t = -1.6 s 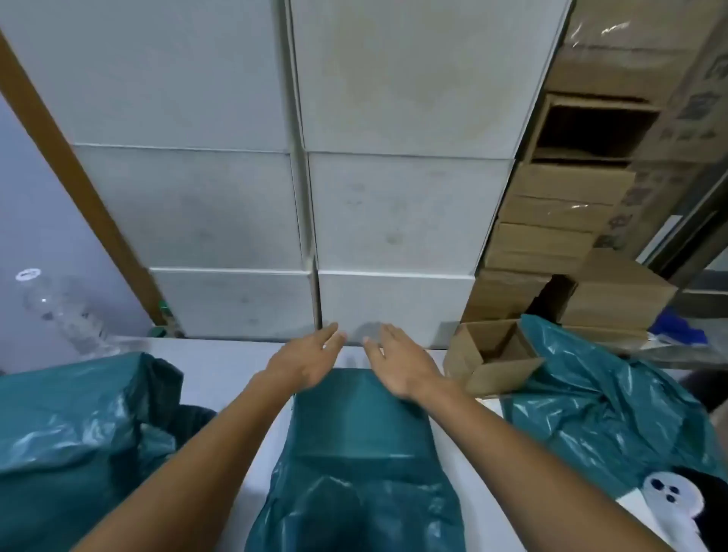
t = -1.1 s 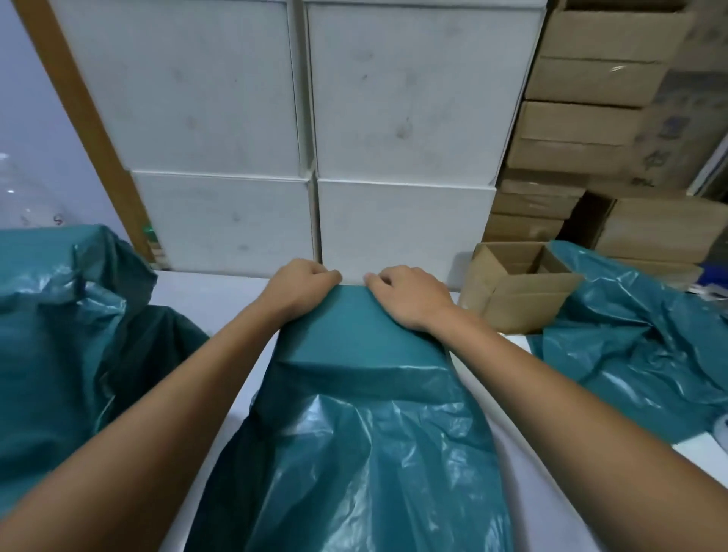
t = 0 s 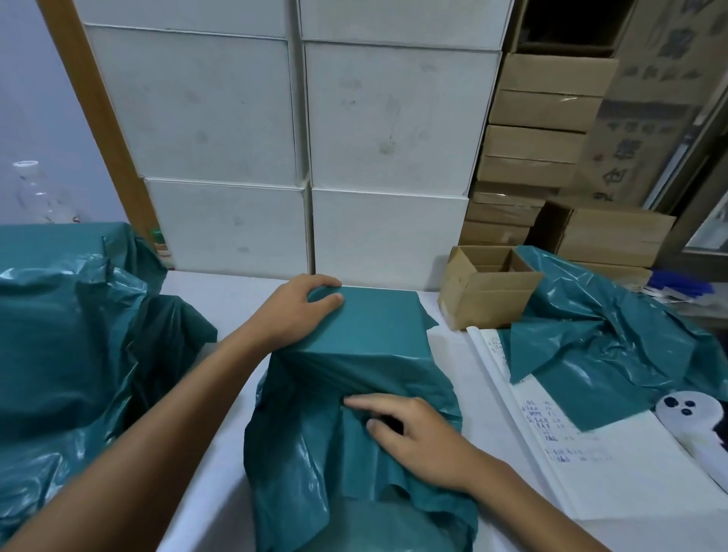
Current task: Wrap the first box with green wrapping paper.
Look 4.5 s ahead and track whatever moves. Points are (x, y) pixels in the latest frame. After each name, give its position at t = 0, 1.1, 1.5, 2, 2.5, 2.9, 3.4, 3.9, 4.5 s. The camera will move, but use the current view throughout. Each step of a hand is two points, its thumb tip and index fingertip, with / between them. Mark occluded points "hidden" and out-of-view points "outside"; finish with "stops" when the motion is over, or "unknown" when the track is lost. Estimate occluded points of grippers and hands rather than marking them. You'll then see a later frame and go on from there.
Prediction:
left hand: (338, 291)/(340, 282) (300, 398)/(301, 326) (297, 401)/(292, 321) (291, 400)/(286, 316) (262, 386)/(291, 323) (272, 352)/(289, 327) (293, 358)/(301, 307) (286, 360)/(301, 310) (196, 467)/(249, 414)
right hand: (374, 416)/(346, 394) (397, 399)/(400, 329) (404, 399)/(402, 330) (407, 402)/(404, 329) (423, 389)/(408, 331) (423, 349)/(416, 318) (413, 353)/(416, 315) (418, 358)/(411, 311) (491, 438)/(454, 401)

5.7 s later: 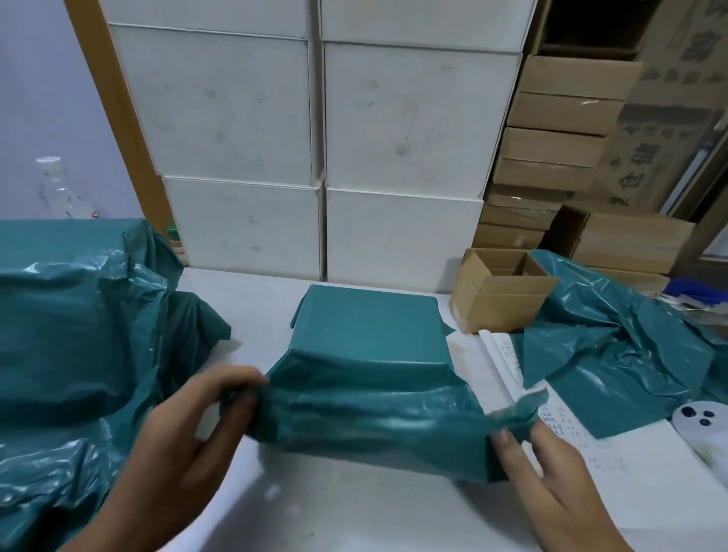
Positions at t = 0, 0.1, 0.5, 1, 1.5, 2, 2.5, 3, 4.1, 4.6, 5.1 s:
box in green plastic wrapping: (371, 347) (374, 337) (370, 334) (371, 337) (366, 346) (368, 355) (370, 357) (365, 356) (366, 355) (374, 308) (376, 297)
left hand: (255, 392)/(264, 384) (270, 326)/(277, 323) (306, 251)/(314, 255) (300, 262)/(308, 269) (292, 275)/(304, 261) (367, 304)/(363, 291) (367, 304)/(363, 291) (323, 296)/(345, 292) (308, 294)/(317, 309) (325, 259)/(332, 269) (327, 249)/(330, 254)
right hand: (488, 426)/(471, 416) (495, 384)/(474, 373) (473, 294)/(456, 302) (448, 285)/(432, 297) (433, 298)/(440, 313) (434, 293)/(438, 306) (377, 304)/(385, 302) (411, 304)/(405, 308) (411, 300)/(405, 316) (415, 260)/(404, 275) (422, 256)/(427, 263)

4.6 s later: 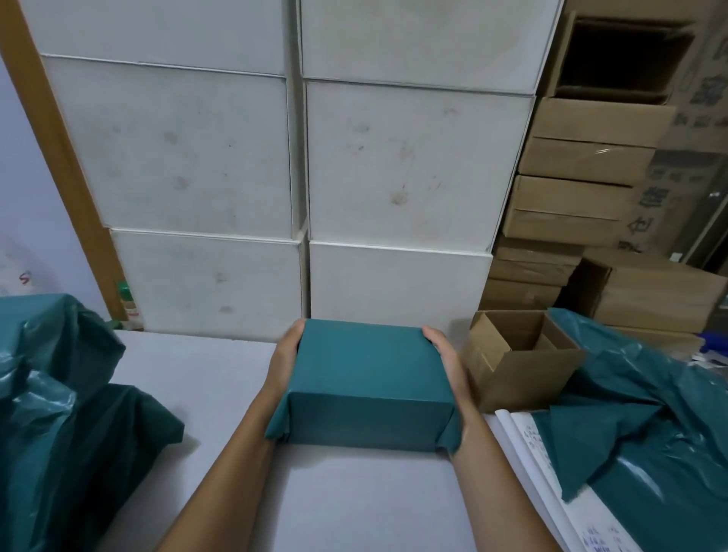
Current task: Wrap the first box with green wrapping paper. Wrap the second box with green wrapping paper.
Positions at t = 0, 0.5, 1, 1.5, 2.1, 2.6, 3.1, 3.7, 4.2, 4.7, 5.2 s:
box in green plastic wrapping: (367, 384) (369, 364) (365, 358) (366, 352) (367, 352) (368, 364) stops
box in green plastic wrapping: (40, 370) (40, 370) (40, 370) (40, 370) (40, 370) (40, 370) (40, 370) outside outside outside (59, 398)
left hand: (308, 324)/(316, 339) (311, 309)/(314, 316) (297, 309)/(313, 323) (295, 322)/(313, 310) (286, 308)/(308, 312) (221, 282)/(253, 268) outside outside outside outside outside
right hand: (416, 325)/(403, 340) (423, 318)/(428, 324) (428, 313)/(420, 322) (451, 323)/(426, 331) (447, 313)/(442, 339) (299, 318)/(293, 305) (155, 388)/(149, 373) (78, 362)/(60, 354) (34, 364)/(23, 348) (28, 363)/(21, 347) (99, 348)/(94, 330)

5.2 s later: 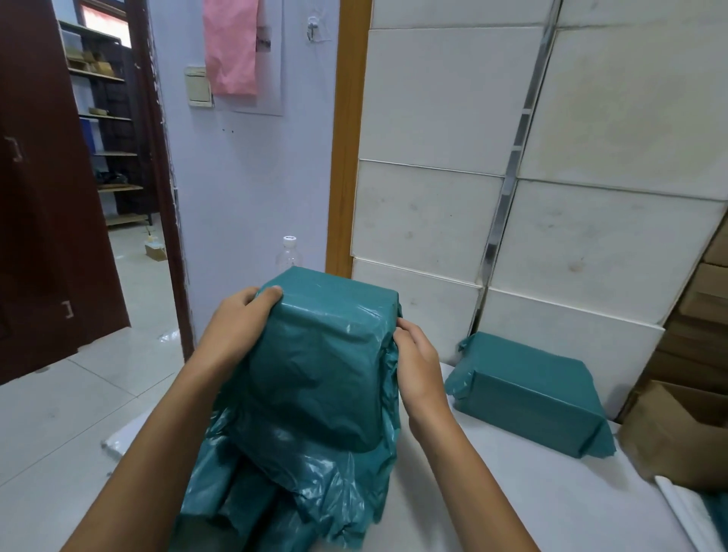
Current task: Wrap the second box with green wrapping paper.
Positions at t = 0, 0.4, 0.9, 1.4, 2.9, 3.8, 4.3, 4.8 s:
box in green plastic wrapping: (322, 355) (431, 389) (514, 456) (516, 454) (515, 445) (521, 453) (531, 458) (524, 450)
left hand: (278, 285)/(284, 306) (397, 314)/(400, 333) (500, 447)/(491, 435) (517, 474)/(507, 417) (461, 480)/(461, 452) (472, 405)/(488, 399) (519, 500)/(522, 440) (465, 488)/(513, 429)
right hand: (396, 326)/(386, 316) (530, 360)/(511, 347) (614, 463)/(591, 441) (574, 468)/(577, 422) (585, 513)/(594, 504) (603, 449)/(565, 439) (542, 510)/(558, 440) (551, 523)/(570, 450)

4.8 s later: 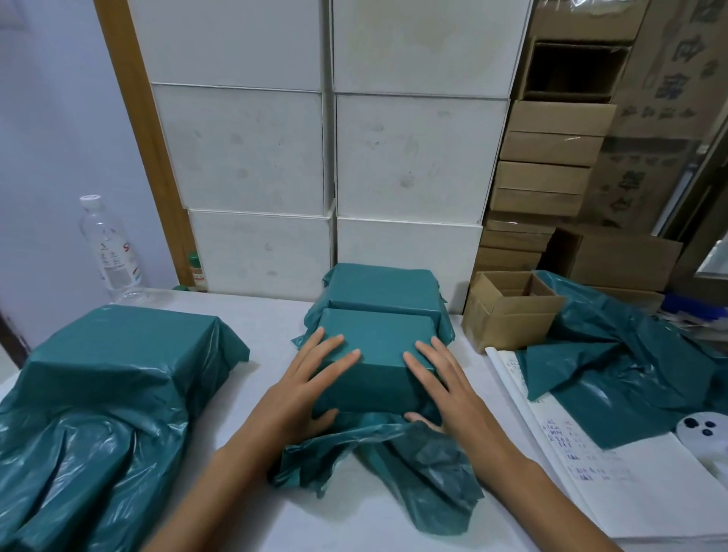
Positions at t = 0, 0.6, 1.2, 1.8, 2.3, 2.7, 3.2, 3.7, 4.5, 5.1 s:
box in green plastic wrapping: (377, 360) (376, 362) (381, 375) (383, 377) (384, 378) (385, 382) (385, 383) (385, 378) (382, 380) (379, 398)
left hand: (330, 409)/(356, 343) (328, 412)/(335, 351) (320, 421)/(331, 357) (324, 428)/(317, 396) (320, 430)/(328, 385) (305, 509)/(311, 412) (246, 518)/(294, 508) (290, 417)/(301, 404) (328, 306)/(332, 312) (326, 320)/(330, 320)
right hand: (405, 412)/(406, 348) (419, 422)/(417, 357) (418, 429)/(445, 346) (420, 429)/(433, 353) (420, 435)/(436, 355) (490, 471)/(493, 399) outside/(465, 549) (499, 423)/(480, 416) (441, 332)/(439, 320) (442, 340)/(444, 328)

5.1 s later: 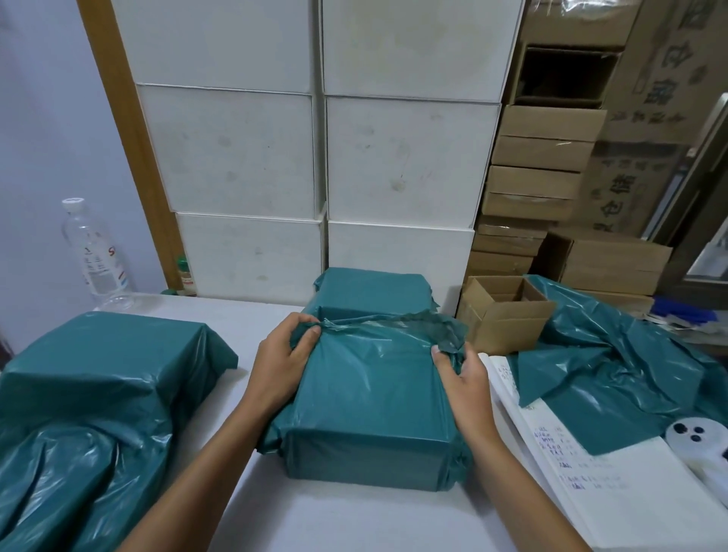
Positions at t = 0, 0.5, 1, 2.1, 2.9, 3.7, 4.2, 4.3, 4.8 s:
box in green plastic wrapping: (370, 406) (369, 416) (371, 420) (367, 424) stops
left hand: (316, 327)/(320, 327) (314, 337)/(314, 329) (375, 368)/(372, 354) (357, 366)/(359, 359) (319, 359)/(333, 366) (315, 360)/(330, 370) (318, 359)/(334, 369) (320, 359)/(335, 371) (306, 362)/(313, 346)
right hand: (434, 347)/(436, 334) (433, 358)/(446, 350) (436, 362)/(446, 348) (421, 364)/(403, 381) (419, 359)/(404, 372) (425, 371)/(408, 373) (423, 380)/(409, 373) (423, 380)/(410, 374) (427, 380)/(414, 368)

